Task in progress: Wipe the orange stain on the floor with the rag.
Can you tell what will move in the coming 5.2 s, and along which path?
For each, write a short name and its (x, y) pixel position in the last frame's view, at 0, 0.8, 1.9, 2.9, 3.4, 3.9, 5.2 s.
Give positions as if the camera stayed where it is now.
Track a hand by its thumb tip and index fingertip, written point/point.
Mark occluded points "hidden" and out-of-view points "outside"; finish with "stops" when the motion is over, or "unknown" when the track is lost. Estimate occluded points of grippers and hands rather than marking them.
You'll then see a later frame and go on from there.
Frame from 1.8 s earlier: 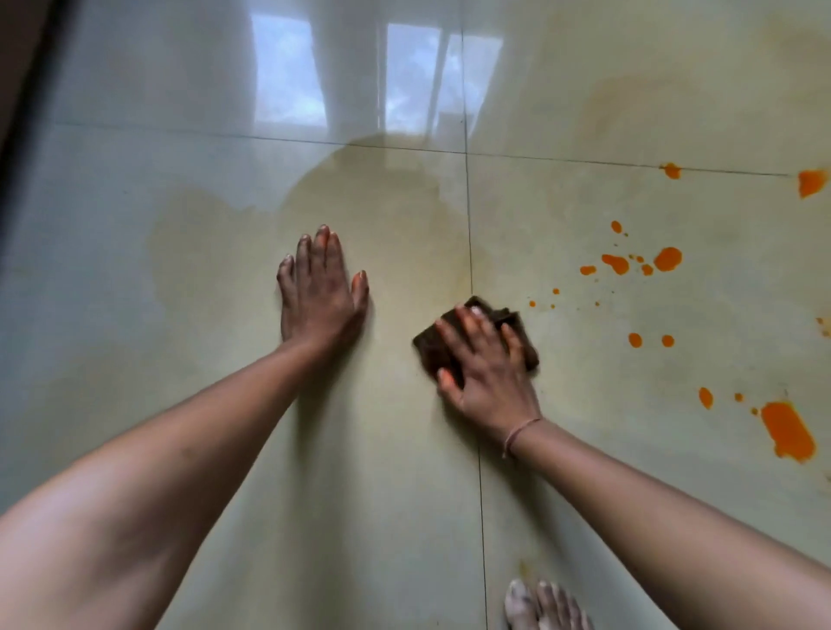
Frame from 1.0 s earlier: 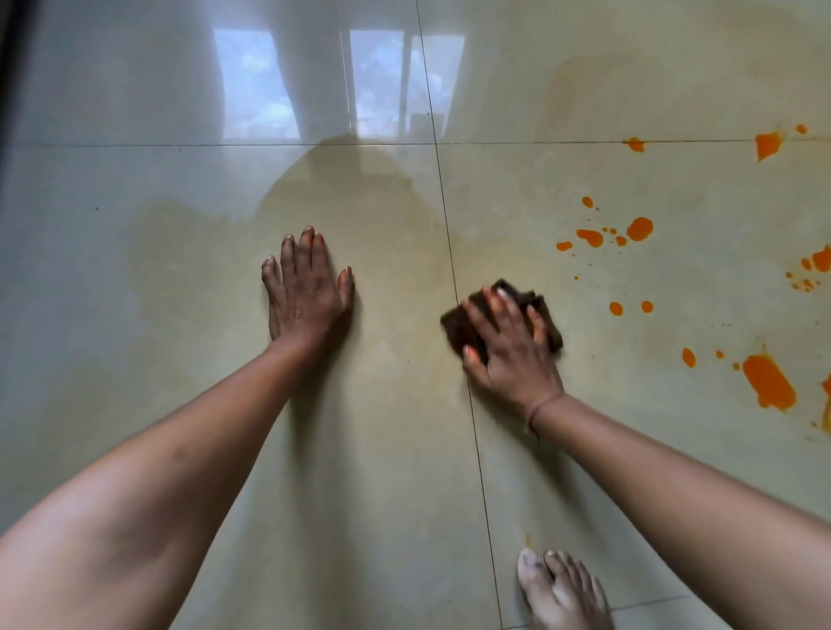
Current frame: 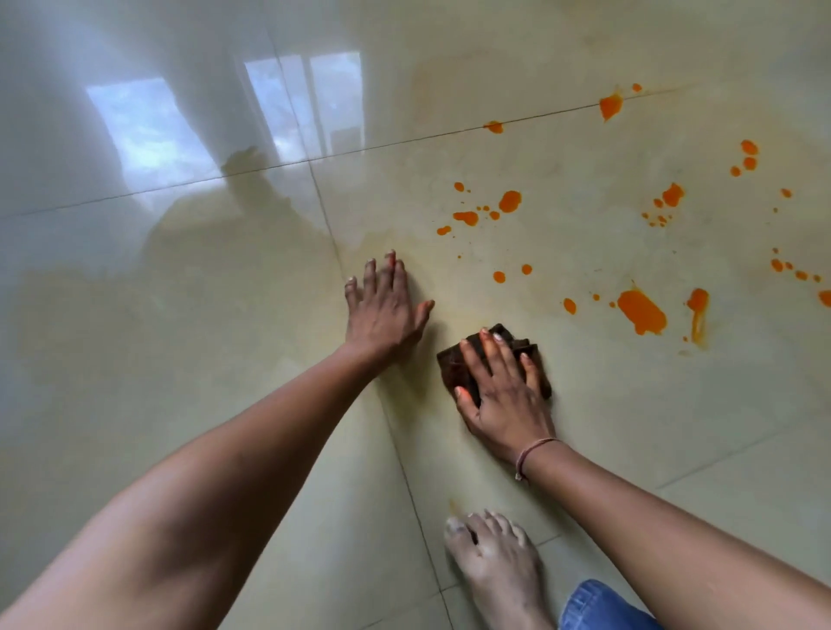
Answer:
dark brown plaid rag: (492, 365) (535, 322) (488, 241) (463, 239) (473, 225) (436, 199) (496, 231)
left hand: (426, 297)/(393, 258) (440, 311)/(400, 234) (418, 293)/(384, 206) (415, 288)/(383, 194) stops
right hand: (458, 391)/(465, 348) (508, 348)/(500, 302) (457, 263)/(458, 226) (438, 268)/(436, 230) (445, 249)/(445, 214) (406, 218)/(406, 184) (469, 250)/(467, 217)

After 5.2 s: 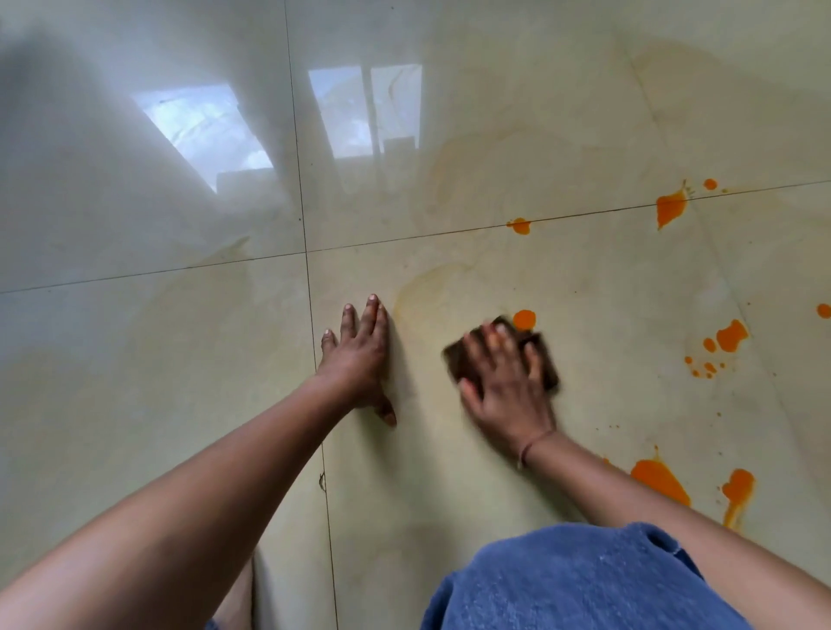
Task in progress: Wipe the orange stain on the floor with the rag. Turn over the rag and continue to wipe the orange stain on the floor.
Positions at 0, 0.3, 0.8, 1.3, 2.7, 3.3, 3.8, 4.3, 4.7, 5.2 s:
dark brown plaid rag: (501, 360) (521, 385) (547, 312) (491, 337) (558, 363) (515, 387) (536, 371) (541, 391) (503, 406) (509, 392)
left hand: (392, 425)/(376, 303) (417, 409)/(388, 295) (427, 409)/(392, 295) (427, 410)/(393, 296) (419, 410)/(428, 308) (428, 399)/(433, 312) (526, 407)/(538, 384) (517, 377)/(537, 380) (503, 406)/(505, 411) (496, 411)/(500, 429)
right hand: (465, 380)/(472, 334) (482, 408)/(492, 360) (505, 318)/(527, 286) (455, 361)/(466, 315) (512, 373)/(531, 335) (526, 377)/(517, 366) (542, 353)/(529, 297) (529, 334)/(533, 325) (512, 343)/(538, 335) (517, 331)/(509, 297)

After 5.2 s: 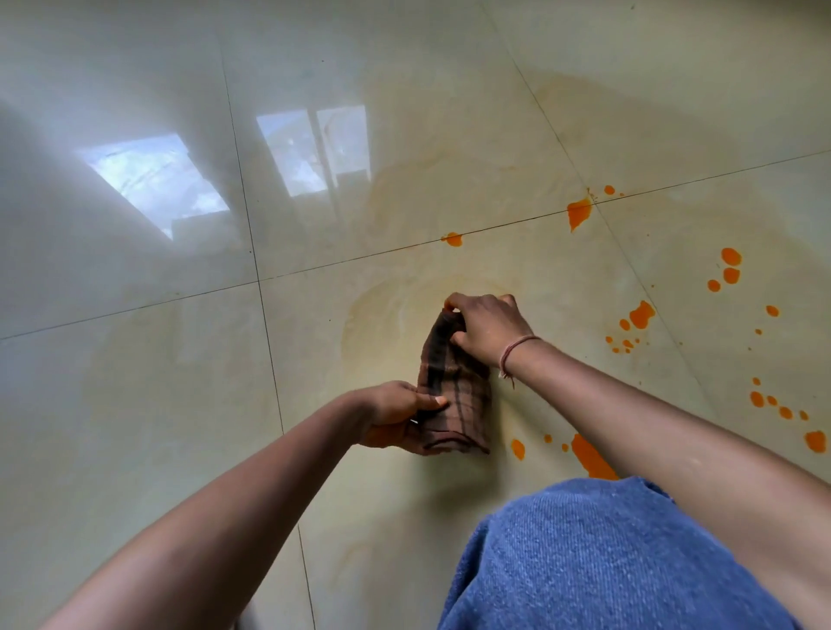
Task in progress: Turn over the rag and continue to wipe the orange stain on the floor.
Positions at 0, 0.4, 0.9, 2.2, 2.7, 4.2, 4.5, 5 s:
dark brown plaid rag: (454, 384) (443, 382) (389, 367) (377, 354) (345, 312) (514, 472) (528, 495) (631, 466)
left hand: (444, 403)/(450, 419) (336, 347)/(319, 327) (315, 357)/(300, 322) (275, 349)/(264, 318) (267, 356)/(263, 325) (424, 363)/(416, 329) (427, 365)/(416, 332) (482, 364)/(473, 326)
right hand: (456, 330)/(446, 301) (407, 371)/(435, 333) (345, 370)/(374, 320) (330, 359)/(353, 303) (303, 323)/(335, 274) (474, 475)/(496, 416) (485, 507)/(519, 442) (588, 445)/(632, 415)

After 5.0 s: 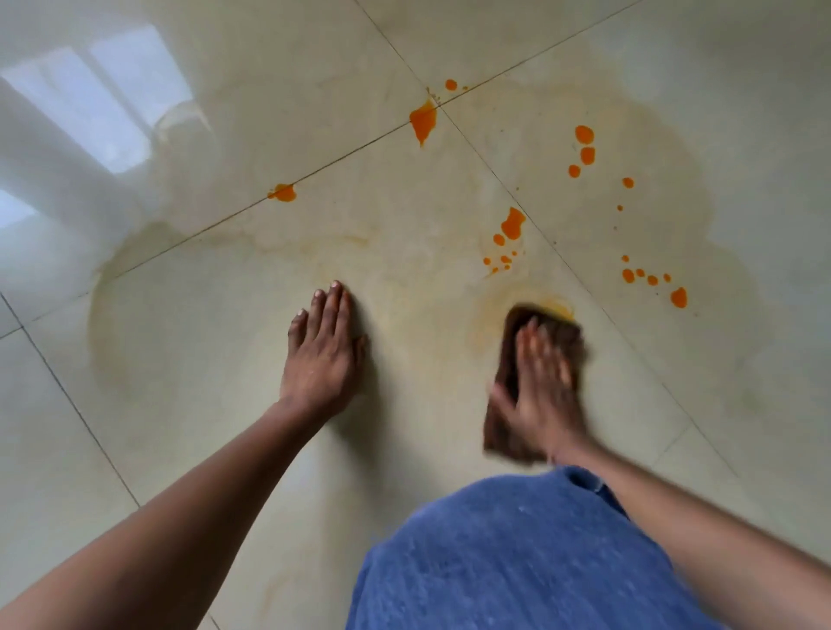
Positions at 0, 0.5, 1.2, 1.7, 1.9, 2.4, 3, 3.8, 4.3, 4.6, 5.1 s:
dark brown plaid rag: (534, 383) (535, 311) (516, 379) (464, 307) (441, 400) (432, 331) (323, 230) (292, 209) (256, 231) (241, 164) (185, 184)
left hand: (359, 335)/(339, 293) (366, 335)/(340, 290) (353, 342)/(341, 282) (343, 341)/(314, 287) (338, 343)/(313, 284) (290, 328)/(257, 266) (219, 188)/(204, 143) (194, 180)/(195, 140) (158, 166)/(155, 128) (113, 158)/(100, 129) (93, 163)/(79, 127)
right hand: (490, 378)/(525, 331) (505, 289)/(548, 275) (478, 382)/(500, 328) (424, 302)/(459, 261) (412, 439)/(414, 369) (389, 337)/(412, 284) (273, 233)/(299, 176) (245, 201)/(285, 155) (215, 237)/(231, 183) (190, 155)/(229, 113) (136, 189)/(151, 135)

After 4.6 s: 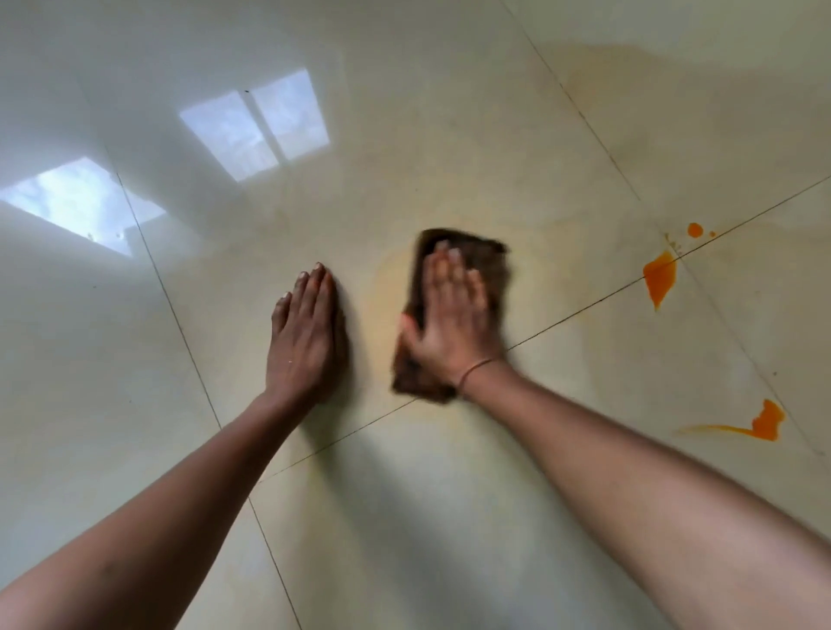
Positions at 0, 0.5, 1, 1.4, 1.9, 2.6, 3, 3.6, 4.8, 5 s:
dark brown plaid rag: (451, 316) (396, 336) (409, 395) (397, 435) (419, 422) (412, 417) (415, 376) (381, 319) (404, 368) (490, 278)
left hand: (336, 310)/(324, 273) (318, 314)/(306, 271) stops
right hand: (409, 312)/(446, 259) (353, 344)/(370, 281) (370, 413)/(375, 342) (353, 459)/(362, 381) (376, 435)/(387, 363) (393, 391)/(381, 377) (468, 327)/(469, 309) (342, 338)/(347, 289) (376, 392)/(381, 334) (452, 286)/(483, 264)

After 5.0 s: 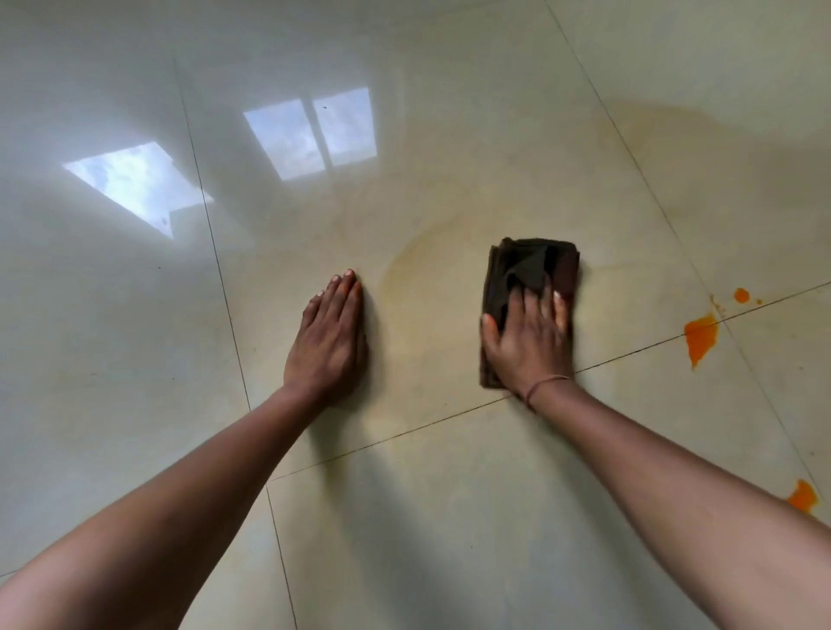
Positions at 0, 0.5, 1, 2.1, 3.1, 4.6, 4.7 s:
dark brown plaid rag: (528, 313) (545, 416) (692, 420) (634, 355) (680, 244) (817, 289) (739, 252)
left hand: (358, 324)/(352, 281) (494, 321)/(495, 272) (584, 295)/(573, 250) (574, 293)/(568, 251) (579, 292)/(571, 249) (641, 275)/(631, 226) (613, 252)/(604, 211)
right hand: (491, 315)/(523, 298) (511, 425)/(534, 371) (658, 414)/(694, 373) (610, 357)/(627, 309) (649, 235)/(680, 213) (777, 275)/(820, 255) (702, 246)/(740, 218)

